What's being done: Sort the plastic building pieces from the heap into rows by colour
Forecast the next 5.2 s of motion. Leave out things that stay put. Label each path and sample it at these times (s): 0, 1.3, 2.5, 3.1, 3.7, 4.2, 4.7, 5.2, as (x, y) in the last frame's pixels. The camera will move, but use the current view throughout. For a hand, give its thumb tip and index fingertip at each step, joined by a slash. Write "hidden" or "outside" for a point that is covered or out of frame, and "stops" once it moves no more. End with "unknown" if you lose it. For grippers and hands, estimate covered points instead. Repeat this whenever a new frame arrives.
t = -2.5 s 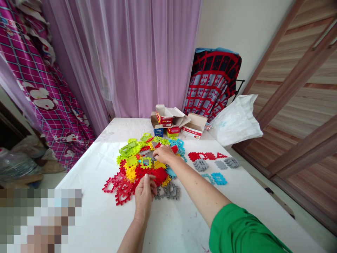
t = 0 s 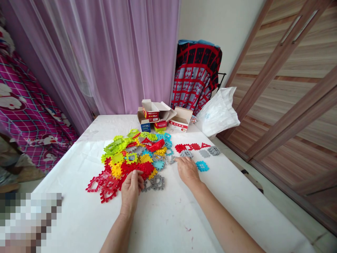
light blue frame piece: (169, 152) (169, 152) (169, 152) (169, 152) (169, 151) (168, 170) (172, 184) (177, 185)
left hand: (138, 170)/(143, 174) (139, 169)/(143, 174) (139, 169)/(144, 174) (139, 170)/(143, 174) (138, 170)/(143, 175) (154, 176)/(153, 174) (168, 181)/(163, 191) (173, 180)/(168, 191)
right hand: (179, 163)/(174, 161) (168, 163)/(166, 160) (177, 161)/(176, 163) (174, 155)/(171, 156) (172, 154)/(170, 154) (172, 171)/(170, 171) (174, 187)/(172, 176) (178, 194)/(179, 181)

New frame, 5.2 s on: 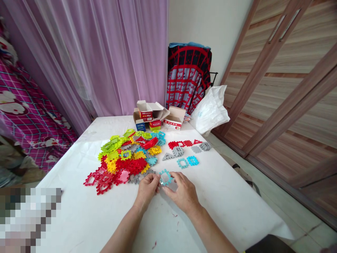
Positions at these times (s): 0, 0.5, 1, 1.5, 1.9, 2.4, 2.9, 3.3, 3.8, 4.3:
light blue frame piece: (165, 177) (183, 162) stops
solid red square piece: hidden hidden hidden (141, 163) (141, 163) (141, 164) (148, 160) (139, 167) (153, 157) (189, 141)
left hand: (162, 173)/(158, 183) (163, 172)/(164, 174) (163, 174)/(164, 177) (156, 172)/(157, 177) (112, 168)/(120, 171) (117, 166)/(125, 171) (123, 166)/(129, 170) (136, 167)/(137, 171) (134, 166)/(138, 169) (138, 168)/(141, 171)
right hand: (167, 186)/(169, 174) (182, 168)/(186, 162) (183, 167)/(187, 161) (180, 168)/(182, 161) (143, 169)/(145, 163) (141, 168)/(143, 160) (149, 166)/(151, 158) (142, 176)/(141, 165) (157, 162)/(159, 153) (187, 141)/(192, 140)

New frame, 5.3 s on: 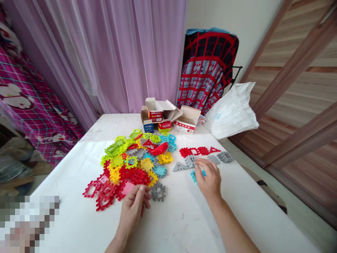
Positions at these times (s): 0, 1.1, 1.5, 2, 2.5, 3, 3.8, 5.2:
solid red square piece: (127, 188) (122, 189) (142, 196) (169, 188) (206, 151) (203, 150) stops
solid red square piece: hidden hidden (121, 192) (121, 192) (121, 192) (121, 192) (121, 192) (164, 195)
left hand: (145, 187)/(148, 193) (126, 196)/(128, 190) (137, 197)/(142, 192) (169, 188)/(168, 185) (177, 188)/(174, 180) (173, 189)/(175, 188) (173, 195)/(177, 199) (157, 193)/(156, 195)
right hand: (197, 165)/(194, 163) (175, 192)/(168, 189) (170, 196)/(165, 189) (174, 197)/(175, 187) (206, 158)/(210, 153) (203, 152)/(207, 151) (184, 188)/(181, 186) (168, 202)/(166, 183)

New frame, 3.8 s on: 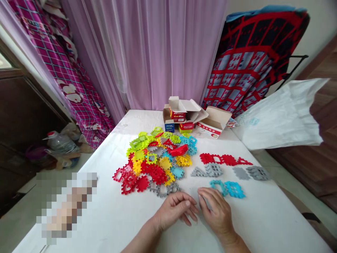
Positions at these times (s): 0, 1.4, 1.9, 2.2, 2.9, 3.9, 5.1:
solid red square piece: (142, 183) (180, 196) (224, 175) (233, 158) (231, 158) (229, 160) (229, 160)
red window piece: hidden (159, 175) (159, 175) (159, 175) (159, 175) (159, 175) (177, 198)
left hand: (191, 201)/(194, 205) (175, 193)/(173, 195) (187, 196)/(189, 195) (183, 194)/(186, 195) (184, 193)/(187, 197) (142, 169)/(143, 168) (174, 190)/(172, 194)
right hand: (203, 196)/(199, 193) (184, 205)/(184, 186) (225, 184)/(223, 167) (236, 167)/(232, 153) (234, 164)/(229, 150) (159, 178)/(161, 171) (182, 206)/(176, 188)

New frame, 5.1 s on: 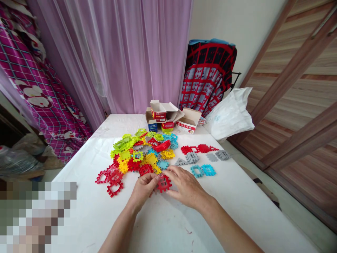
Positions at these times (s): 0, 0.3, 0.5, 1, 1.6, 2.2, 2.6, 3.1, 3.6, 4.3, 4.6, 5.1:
red window piece: (164, 183) (174, 178) (191, 149) (188, 145) (186, 148) (186, 149) (186, 149) (186, 149) (186, 149) (186, 149) hidden hidden
red window piece: (146, 169) (146, 169) (146, 169) (146, 169) (146, 169) (146, 169) (145, 171) (148, 166) (153, 169) (189, 143) (188, 146) (187, 148)
left hand: (161, 175)/(159, 182) (164, 176)/(165, 178) (162, 174)/(164, 177) (162, 174)/(163, 178) (163, 174)/(164, 178) (119, 163)/(126, 169) (122, 163)/(128, 166) (143, 165)/(142, 164) (149, 167)/(149, 172) (153, 168)/(153, 169) stops
right hand: (169, 189)/(162, 176) (180, 184)/(174, 173) (193, 157)/(189, 148) (193, 149)/(187, 142) (189, 148)/(185, 143) (161, 163)/(158, 162) (148, 175)/(145, 170) (152, 163)/(155, 170) (157, 176)/(154, 164) (193, 148)/(188, 139) (193, 150)/(186, 142) (195, 148)/(188, 143)

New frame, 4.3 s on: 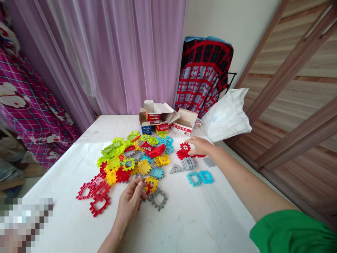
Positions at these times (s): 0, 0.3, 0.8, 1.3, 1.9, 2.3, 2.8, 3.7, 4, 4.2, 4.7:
red window piece: (185, 147) (185, 150) (183, 152) stops
red frame piece: (146, 190) (146, 190) (146, 190) (146, 190) (144, 180) (147, 182) (163, 196) (190, 152) stops
left hand: (144, 181)/(145, 180) (145, 180)/(145, 181) (144, 180)/(144, 181) (114, 174)/(120, 176) (120, 174)/(124, 173) (140, 180)/(141, 181) (157, 192)/(157, 196) (158, 190)/(156, 192) stops
right hand: (189, 153)/(184, 143) (189, 155)/(183, 146) (192, 153)/(184, 147) (179, 154)/(175, 153) (145, 186)/(147, 187) (150, 179)/(149, 183) (167, 203)/(163, 189) (195, 156)/(191, 148) (195, 158)/(188, 149) stops

